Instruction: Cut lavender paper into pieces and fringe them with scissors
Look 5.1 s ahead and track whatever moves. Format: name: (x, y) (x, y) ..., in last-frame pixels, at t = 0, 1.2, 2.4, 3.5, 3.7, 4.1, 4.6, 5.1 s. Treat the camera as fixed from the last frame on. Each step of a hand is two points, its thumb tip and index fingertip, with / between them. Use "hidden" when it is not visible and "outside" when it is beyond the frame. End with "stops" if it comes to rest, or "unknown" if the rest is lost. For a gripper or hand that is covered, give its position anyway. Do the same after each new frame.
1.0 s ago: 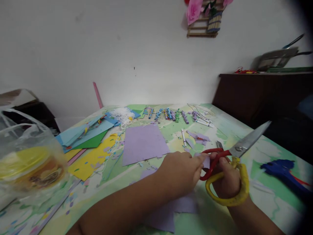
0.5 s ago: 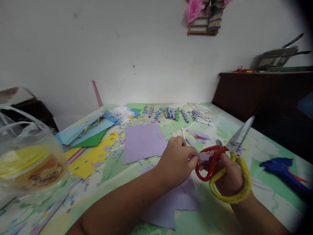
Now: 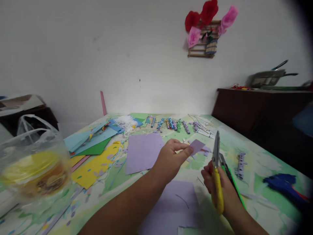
scissors with red and yellow handles: (216, 164) (191, 181) (186, 175) (186, 176) (192, 177) (191, 183) (194, 191) (197, 189)
small lavender paper piece: (196, 147) (179, 145) (179, 145) (181, 146) (188, 153) (190, 159) (194, 173) (195, 172)
left hand: (192, 148)/(192, 150) (180, 154)/(182, 153) (180, 147)/(176, 158) (183, 149)/(180, 158) (189, 154)/(185, 165) (193, 162)/(187, 172) (198, 177)/(190, 186) (199, 177)/(190, 187)
right hand: (199, 171)/(203, 172) (174, 188)/(175, 175) (173, 188)/(175, 185) (173, 187)/(175, 184) (179, 185)/(178, 181) (177, 192)/(177, 189) (179, 198)/(176, 192) (183, 194)/(182, 191)

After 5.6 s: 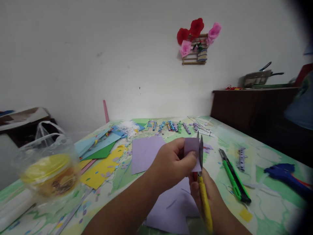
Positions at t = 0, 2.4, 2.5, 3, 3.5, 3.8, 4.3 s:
scissors with red and yellow handles: (200, 174) (205, 157) (198, 160) (192, 178) (191, 182) (191, 187) (191, 186)
small lavender paper piece: (192, 153) (173, 151) (168, 155) (166, 165) (167, 169) (168, 173) (167, 172)
left hand: (195, 154)/(194, 157) (181, 143)/(172, 145) (177, 152)/(173, 151) (172, 169)/(173, 172) (171, 175)/(174, 177) (172, 179)/(175, 183) (173, 178)/(174, 184)
right hand: (188, 178)/(187, 177) (196, 164)/(199, 161) (191, 167)/(194, 165) (188, 187)/(188, 171) (188, 194)/(188, 174) (187, 200)/(186, 184) (188, 198)/(188, 184)

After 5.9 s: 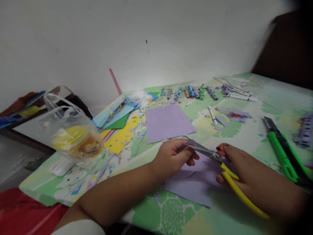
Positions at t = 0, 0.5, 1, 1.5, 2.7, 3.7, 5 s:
left hand: (194, 148)/(196, 154) (195, 149)/(195, 158) (197, 149)/(195, 156) (196, 149)/(196, 154) (193, 146)/(194, 155) (192, 148)/(192, 156) (195, 151)/(194, 161)
right hand: (216, 172)/(215, 156) (216, 175)/(215, 160) (216, 171)/(217, 159) (217, 172)/(216, 160) (217, 172)/(219, 160) (217, 175)/(216, 160) (219, 176)/(219, 162)

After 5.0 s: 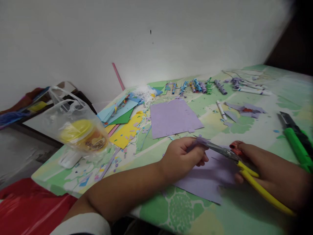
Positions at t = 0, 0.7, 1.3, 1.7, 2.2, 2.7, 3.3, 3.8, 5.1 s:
small lavender paper piece: (201, 142) (201, 142) (201, 141) (200, 141) (200, 140) (199, 140) (200, 139) (199, 138) (205, 137)
left hand: (207, 147)/(206, 156) (205, 146)/(207, 155) (205, 144)/(207, 154) (205, 145)/(206, 153) (202, 145)/(205, 152) (204, 144)/(209, 152) (208, 143)/(207, 150) (203, 144)/(204, 151) (214, 147)/(211, 148)
right hand: (230, 172)/(230, 158) (229, 172)/(229, 157) (228, 172)/(230, 159) (228, 171)/(229, 158) (228, 168)/(229, 156) (228, 170)/(228, 155) (231, 168)/(232, 156) (231, 169)/(231, 159) (235, 167)/(237, 158)

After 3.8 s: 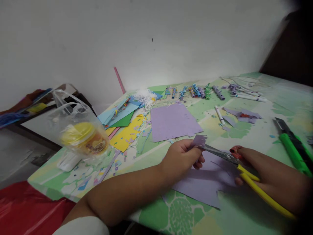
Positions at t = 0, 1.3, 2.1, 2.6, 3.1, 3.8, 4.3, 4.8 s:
scissors with red and yellow handles: (235, 161) (238, 159) (241, 163) (239, 166) stops
small lavender paper piece: (198, 142) (205, 142) (209, 142) (211, 147) (212, 143) (210, 143) (208, 143) (210, 148)
left hand: (202, 149)/(203, 155) (213, 151)/(210, 152) (212, 150)/(208, 158) (212, 154)/(211, 166) (213, 152)/(215, 162) (216, 154)/(213, 157) (217, 151)/(210, 156) (215, 155)/(213, 160)
right hand: (229, 173)/(230, 163) (234, 172)/(235, 162) (238, 179)/(230, 162) (237, 184)/(229, 166) (236, 180)/(234, 166) (235, 180)/(228, 159) (235, 182)/(230, 164) (237, 183)/(227, 162)

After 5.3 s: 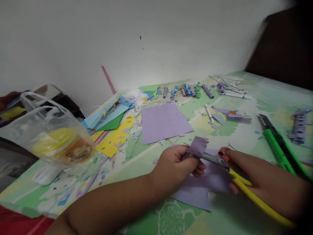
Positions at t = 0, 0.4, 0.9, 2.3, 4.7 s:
small lavender paper piece: (197, 148) (198, 145) (197, 142) (199, 144) (202, 139)
left hand: (199, 157)/(202, 164) (201, 155)/(200, 163) (197, 152)/(198, 159) (200, 158)/(199, 167) (202, 152)/(202, 162)
right hand: (224, 182)/(218, 162) (222, 181)/(220, 165) (223, 176)/(221, 164) (226, 184)/(220, 168) unknown

